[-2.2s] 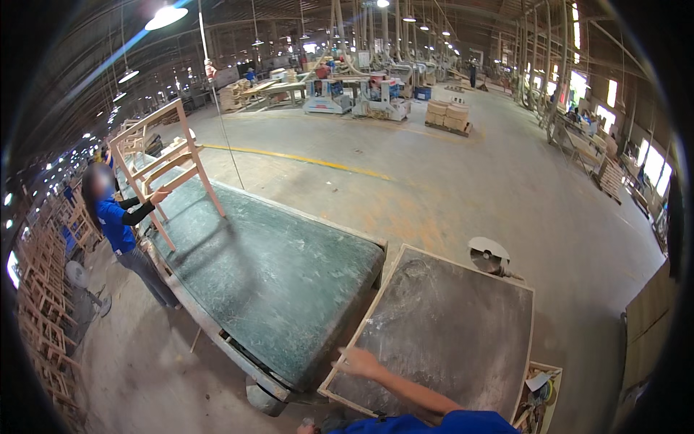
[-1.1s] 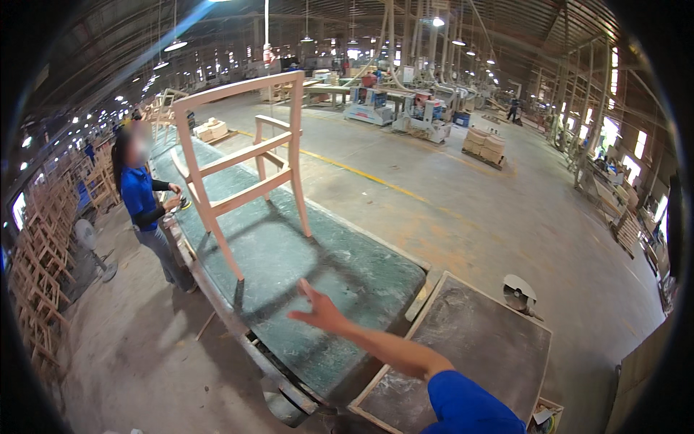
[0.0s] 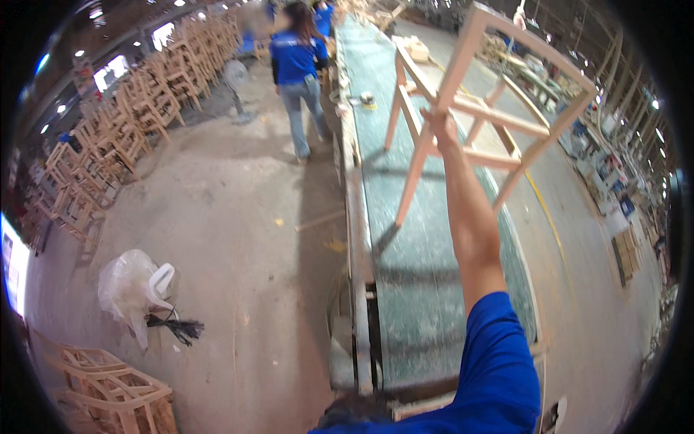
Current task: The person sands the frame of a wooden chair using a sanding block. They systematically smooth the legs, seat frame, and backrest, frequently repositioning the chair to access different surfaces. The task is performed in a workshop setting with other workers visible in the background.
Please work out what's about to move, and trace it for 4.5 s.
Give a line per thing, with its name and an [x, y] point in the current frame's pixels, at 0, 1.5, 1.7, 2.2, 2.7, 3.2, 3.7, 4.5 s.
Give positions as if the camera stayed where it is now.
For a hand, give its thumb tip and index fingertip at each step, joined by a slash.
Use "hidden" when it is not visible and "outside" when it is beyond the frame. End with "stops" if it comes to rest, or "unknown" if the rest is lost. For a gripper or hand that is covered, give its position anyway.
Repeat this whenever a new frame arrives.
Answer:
wooden armchair frame: [477, 119] [524, 244] [551, 267] [572, 363] hidden hidden outside outside
gray sandpaper pad: hidden hidden hidden [423, 240] [447, 423] hidden hidden hidden
left hand: [305, 414]/[305, 415] [417, 220]/[429, 224] [435, 247]/[448, 249] [429, 211]/[444, 200] [445, 418]/[472, 392] outside outside outside
right hand: [418, 106]/[430, 107] [544, 316]/[526, 289] [581, 306]/[570, 286] unknown

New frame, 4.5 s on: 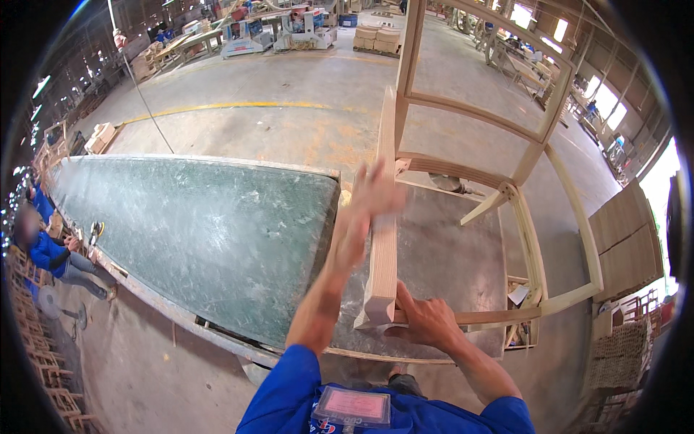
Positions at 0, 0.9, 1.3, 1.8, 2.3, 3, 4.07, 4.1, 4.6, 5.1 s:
wooden armchair frame: [466, 201] [460, 202] [463, 201] [466, 202] [467, 205] [470, 214] [472, 216] [469, 213] [475, 209] [473, 205]
gray sandpaper pad: hidden [374, 254] [369, 198] [399, 270] [387, 253] [396, 274] [355, 274] [353, 274] [368, 247] [372, 260]
left hand: [362, 214]/[406, 202] [372, 247]/[372, 247] [372, 172]/[375, 197] [316, 310]/[401, 259] [342, 278]/[399, 211] [392, 296]/[371, 273] [383, 292]/[385, 268] [381, 294]/[383, 271] [381, 293]/[377, 271] [380, 268]/[354, 247]
right hand: [391, 333]/[401, 281] [379, 338]/[389, 290] [379, 340]/[389, 288] [380, 340]/[393, 290] [387, 340]/[401, 287] [392, 335]/[405, 279] [396, 320]/[392, 276] [395, 320]/[390, 275] [394, 315]/[386, 282] [389, 315]/[389, 276]

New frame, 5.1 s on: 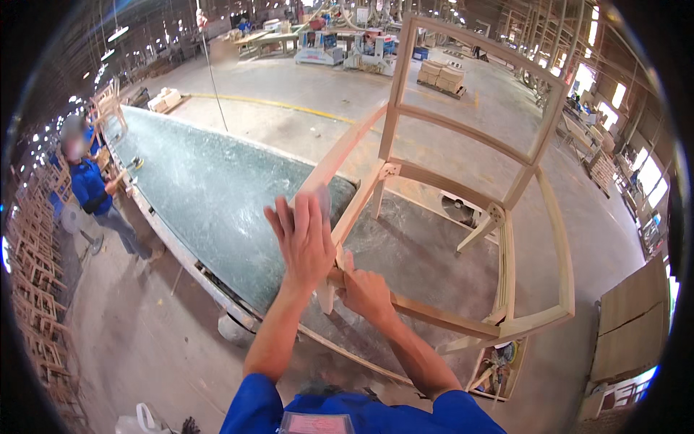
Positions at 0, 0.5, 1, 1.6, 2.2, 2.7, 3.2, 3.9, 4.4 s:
wooden armchair frame: [445, 206] [443, 206] [428, 187] [423, 189] [433, 199] [431, 207] [431, 210] [434, 220] [440, 221]
gray sandpaper pad: [322, 203] [308, 218] [325, 220] [312, 212] [325, 162] [325, 183] [324, 205] [317, 190] [312, 180]
left hand: [329, 214]/[309, 185] [307, 238]/[300, 207] [315, 226]/[334, 216] [304, 219]/[320, 200] [317, 161]/[339, 164] [326, 132]/[344, 111] [308, 221]/[321, 198] [306, 203]/[313, 204] [317, 170]/[327, 158]
right hand: [344, 286]/[354, 249] [348, 292]/[364, 254] [347, 292]/[356, 272] [338, 288]/[348, 275] [343, 295]/[355, 279] [335, 284]/[361, 249] [342, 277]/[354, 245] [346, 291]/[364, 277] [352, 286]/[369, 277]

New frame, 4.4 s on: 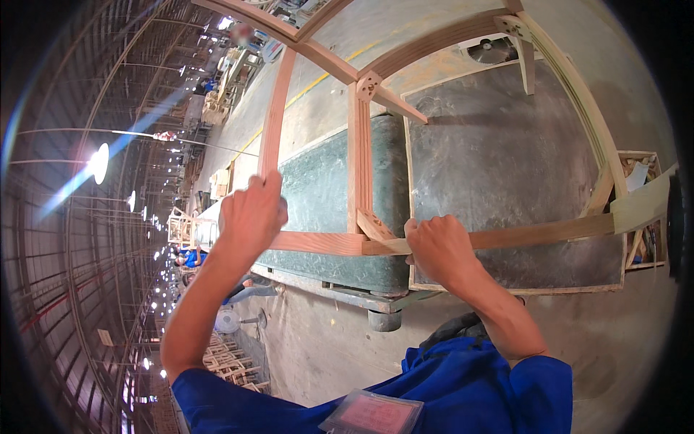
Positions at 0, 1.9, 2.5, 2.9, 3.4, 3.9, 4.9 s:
wooden armchair frame: [445, 109] [469, 101] [463, 65] [469, 64] [454, 51] [451, 45] [443, 43]
gray sandpaper pad: [282, 210] [213, 278] hidden hidden hidden hidden outside
left hand: [277, 198]/[273, 183] [198, 293]/[195, 283] unknown
right hand: [412, 255]/[422, 233] [422, 325]/[419, 300] unknown

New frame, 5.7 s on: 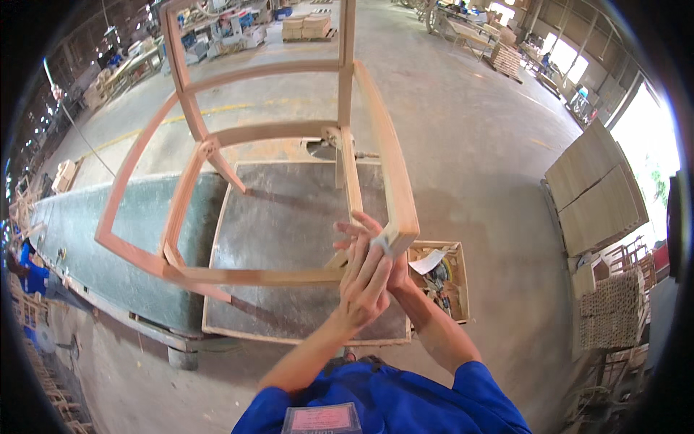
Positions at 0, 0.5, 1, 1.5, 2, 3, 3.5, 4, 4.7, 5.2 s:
wooden armchair frame: [276, 168] [270, 175] [268, 172] [274, 167] [260, 167] [250, 167] [261, 161] [271, 167] [262, 163] [267, 158]
gray sandpaper pad: [381, 246] [421, 213] [373, 248] [386, 238] [374, 268] [344, 265] [330, 250] [317, 171] [369, 258] [372, 265]
left hand: [385, 269]/[382, 258] [404, 248]/[408, 221] [375, 249]/[375, 229] [381, 242]/[387, 222] [393, 261]/[368, 247] [357, 246]/[310, 221] [354, 227]/[292, 193] [303, 121]/[277, 127] [295, 253]/[288, 245] [305, 252]/[296, 243]
right hand: [395, 234]/[354, 215] [404, 229]/[378, 205] [388, 241]/[385, 210] [387, 241]/[381, 214] [366, 227]/[365, 211] [325, 234]/[322, 223] [328, 232]/[324, 219] [345, 226]/[349, 212] [357, 252]/[360, 233] [365, 261]/[366, 236]

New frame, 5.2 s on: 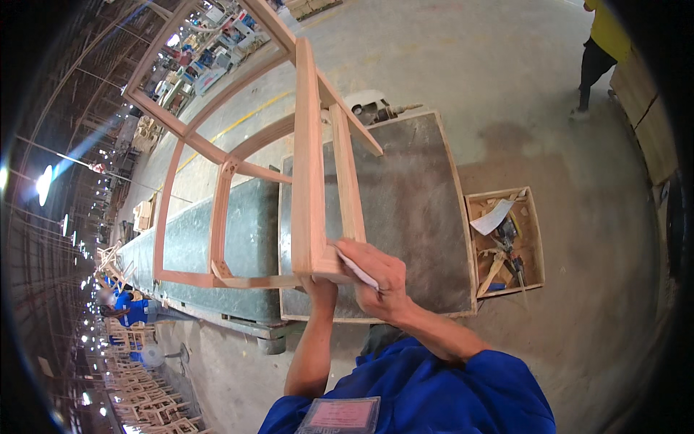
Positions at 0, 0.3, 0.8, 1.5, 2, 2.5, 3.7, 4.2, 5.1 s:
wooden armchair frame: [266, 168] [267, 166] [257, 162] [263, 156] [278, 154] [271, 166] [270, 180] stops
gray sandpaper pad: [358, 270] [366, 272] [338, 245] hidden hidden [492, 207] hidden hidden hidden
wooden-handled brush: [490, 276] [490, 276] [490, 276] [490, 276] [490, 276] [490, 276] [501, 280] [469, 314] [114, 291]
left hand: [317, 252]/[317, 239] [321, 258]/[316, 246] [318, 251]/[318, 241] [315, 248]/[318, 243] [311, 245]/[311, 236] [314, 248]/[318, 243] [333, 242]/[338, 238] [337, 311]/[329, 295] [125, 302]/[114, 297]
right hand: [356, 264]/[339, 243] [366, 275]/[348, 252] [353, 260]/[333, 224] [329, 169]/[321, 190] [321, 167]/[310, 179] [491, 202]/[491, 193] [511, 287]/[520, 282] [492, 320]/[468, 318] [176, 190]/[177, 183]

